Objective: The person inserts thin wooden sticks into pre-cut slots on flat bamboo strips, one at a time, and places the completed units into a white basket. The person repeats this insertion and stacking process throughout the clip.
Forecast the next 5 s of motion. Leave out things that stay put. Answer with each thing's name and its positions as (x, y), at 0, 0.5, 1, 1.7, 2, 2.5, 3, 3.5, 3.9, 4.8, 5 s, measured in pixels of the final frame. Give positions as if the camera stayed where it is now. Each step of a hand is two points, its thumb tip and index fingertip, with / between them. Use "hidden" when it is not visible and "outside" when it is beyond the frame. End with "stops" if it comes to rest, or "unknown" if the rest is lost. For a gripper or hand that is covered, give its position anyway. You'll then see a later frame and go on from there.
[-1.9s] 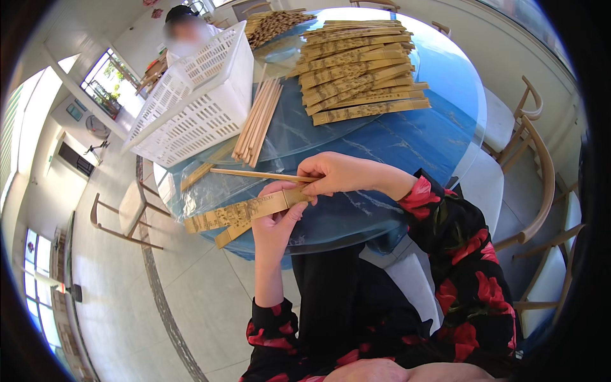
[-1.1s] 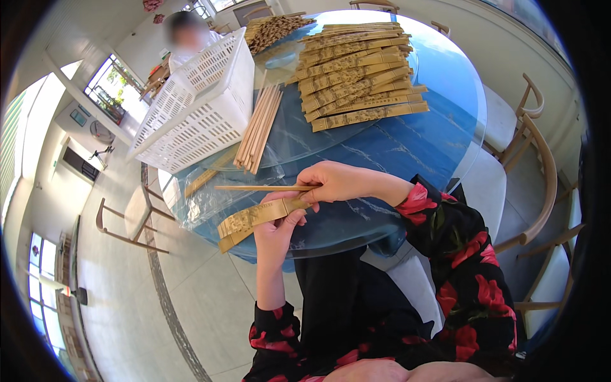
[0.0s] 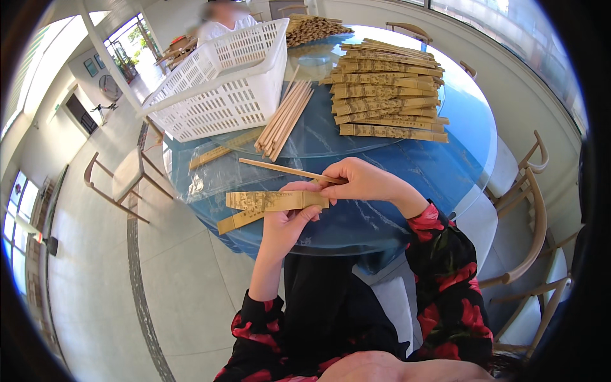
printed tan paper sleeve: (275, 201) (274, 198) (267, 206) (266, 207) (265, 207) (262, 208) (260, 216) (259, 222) (260, 193) (247, 197) (254, 191)
thin wooden stick: (291, 171) (292, 175) (289, 178) (297, 169) (318, 181) (331, 182) (317, 191) (302, 195) (296, 183) hidden hidden
left hand: (317, 206)/(314, 187) (310, 200)/(310, 187) (316, 206)/(311, 192) (311, 203)/(305, 189) (308, 202)/(300, 187) (303, 199)/(294, 185) (305, 200)/(295, 179) (309, 203)/(295, 175) (300, 196)/(296, 178) (310, 205)/(316, 198) (298, 196)/(303, 193)
right hand: (324, 194)/(320, 195) (323, 198)/(321, 198) (323, 200)/(319, 199) (325, 184)/(321, 186) (361, 171)/(351, 174) (380, 170)/(372, 173) (374, 176)/(367, 180) (353, 181)/(350, 182) (348, 180)/(343, 180) (328, 195)/(313, 188) (328, 193)/(316, 189)

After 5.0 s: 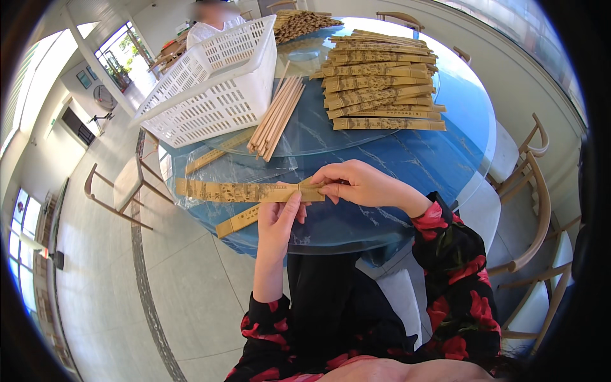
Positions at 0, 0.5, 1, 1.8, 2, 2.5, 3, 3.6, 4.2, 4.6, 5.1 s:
printed tan paper sleeve: (249, 193) (235, 190) (235, 196) (245, 197) (236, 200) (236, 202) (236, 201) (232, 203) (229, 207) stops
thin wooden stick: hidden hidden hidden hidden hidden hidden hidden (278, 122) (339, 138) (334, 136) (322, 146)
left hand: (295, 194)/(299, 191) (277, 189)/(281, 187) (267, 190)/(273, 185) (290, 194)/(295, 193) (275, 190)/(284, 186) (272, 190)/(281, 187) (270, 191)/(278, 187) (261, 189)/(270, 190) (254, 192)/(263, 193) (252, 194)/(261, 194) (250, 194)/(257, 193)
right hand: (325, 189)/(312, 187) (331, 177)/(325, 174) (329, 173)/(327, 182) (321, 169)/(320, 186) (299, 150)/(293, 143) (275, 141)/(259, 133) (277, 144)/(270, 138) (309, 99)/(307, 93) (394, 88)/(389, 97) (389, 90)/(383, 99) (351, 118)/(342, 131)

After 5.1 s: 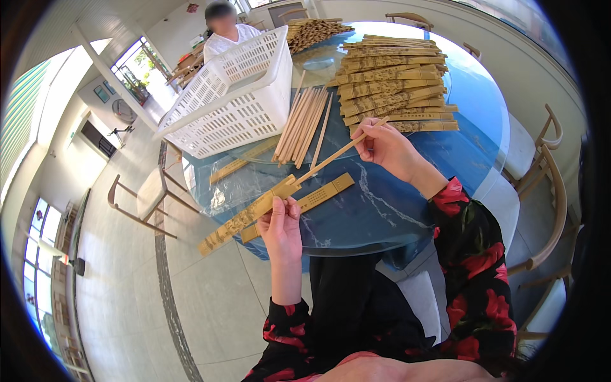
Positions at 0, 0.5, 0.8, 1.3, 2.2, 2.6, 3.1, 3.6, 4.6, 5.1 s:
printed tan paper sleeve: (249, 215) (254, 211) (259, 205) (254, 199) (246, 192) (253, 192) (269, 187) (273, 186) (262, 206) (267, 204)
thin wooden stick: (339, 153) (313, 181) (316, 176) (301, 182) (290, 188) (293, 191) hidden hidden hidden hidden
left hand: (272, 201)/(279, 200) (284, 201)/(289, 196) (278, 199)/(286, 196) (259, 199)/(270, 196) (276, 198)/(279, 198) (282, 200)/(283, 199) (300, 201)/(307, 194) (300, 202)/(308, 196) (308, 202)/(306, 203) (302, 200)/(303, 190)
right hand: (365, 124)/(357, 138) (334, 166)/(319, 177) (356, 140)/(345, 157) (354, 154)/(348, 164) (343, 180)/(331, 178) (343, 187)/(326, 180) (332, 200)/(308, 185) (329, 203)/(304, 186) (329, 192)/(328, 193) (329, 183)/(332, 186)

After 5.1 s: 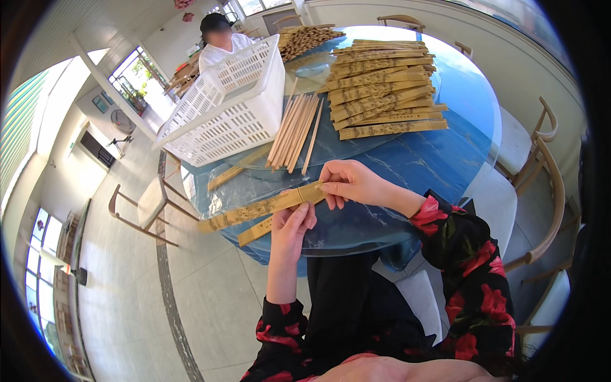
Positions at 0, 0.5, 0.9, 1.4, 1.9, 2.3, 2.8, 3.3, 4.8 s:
printed tan paper sleeve: (263, 207) (278, 206) (277, 209) (283, 195) (321, 150) (389, 87) (391, 93) stops
left hand: (296, 203)/(298, 193) (247, 205)/(258, 208) (247, 205)/(258, 209) (255, 201)/(270, 179) (281, 198)/(293, 181) (283, 199)/(296, 185) (283, 200)/(295, 189) (286, 200)/(296, 193) (313, 203)/(309, 194)
right hand: (322, 186)/(325, 188) (327, 185)/(311, 188) (327, 190)/(311, 194) (329, 162)/(314, 166) (360, 119)/(354, 130) (420, 80)/(414, 82) (390, 97)/(389, 83) (369, 117)/(365, 109) (338, 194)/(333, 183)

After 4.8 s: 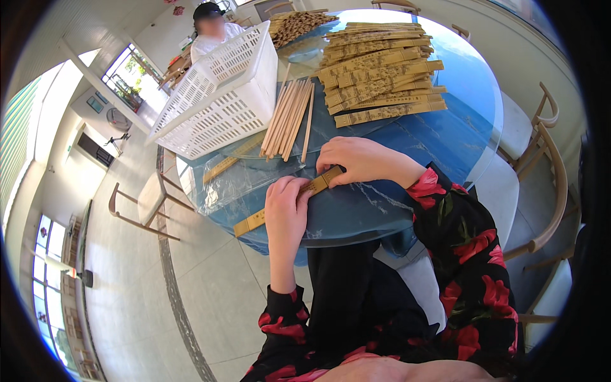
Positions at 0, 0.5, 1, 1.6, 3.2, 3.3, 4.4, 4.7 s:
printed tan paper sleeve: (290, 201) (288, 202) (286, 204) (287, 202) (265, 209) (266, 208) (258, 212) (260, 209)
left hand: (304, 194)/(300, 185) (304, 193)/(299, 185) (300, 194)/(297, 186) (291, 194)/(290, 186) (293, 196)/(293, 185) (294, 197)/(293, 185) (302, 200)/(299, 189) (307, 205)/(301, 191)
right hand: (330, 184)/(323, 173) (330, 176)/(327, 174) (328, 176)/(326, 174) (325, 179)/(325, 172) (318, 185)/(305, 186) (318, 186)/(306, 188) (315, 195)/(316, 200) (315, 196)/(315, 200)

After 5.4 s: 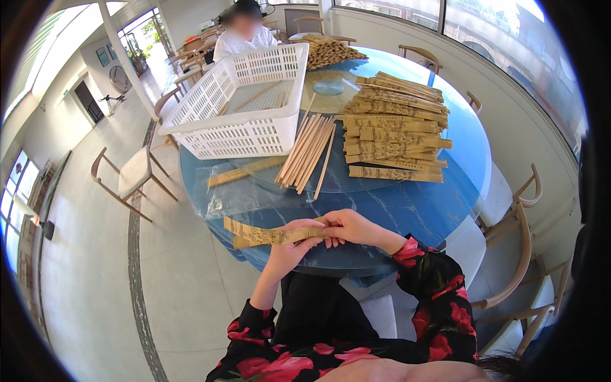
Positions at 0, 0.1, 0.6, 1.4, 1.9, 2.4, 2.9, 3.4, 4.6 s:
printed tan paper sleeve: (274, 236) (274, 237) (276, 234) (267, 235) (266, 236) (263, 238) (263, 238) (257, 238) (245, 230)
thin wooden stick: (326, 161) (326, 161) (326, 161) (327, 162) (359, 175) (356, 185) (355, 187) (335, 196) (317, 202)
left hand: (318, 238)/(317, 225) (318, 238)/(318, 226) (316, 233)/(315, 222) (302, 231)/(298, 218) (300, 230)/(295, 216) (297, 230)/(291, 217) (296, 230)/(290, 216) (283, 224)/(274, 204) (264, 223)/(284, 205)
right hand: (322, 232)/(319, 235) (321, 231)/(319, 235) (320, 226)/(319, 233) (329, 198)/(320, 188) (396, 145)/(398, 140) (389, 152)/(386, 148) (388, 154)/(385, 151) (365, 174)/(352, 176) (352, 186)/(339, 195)

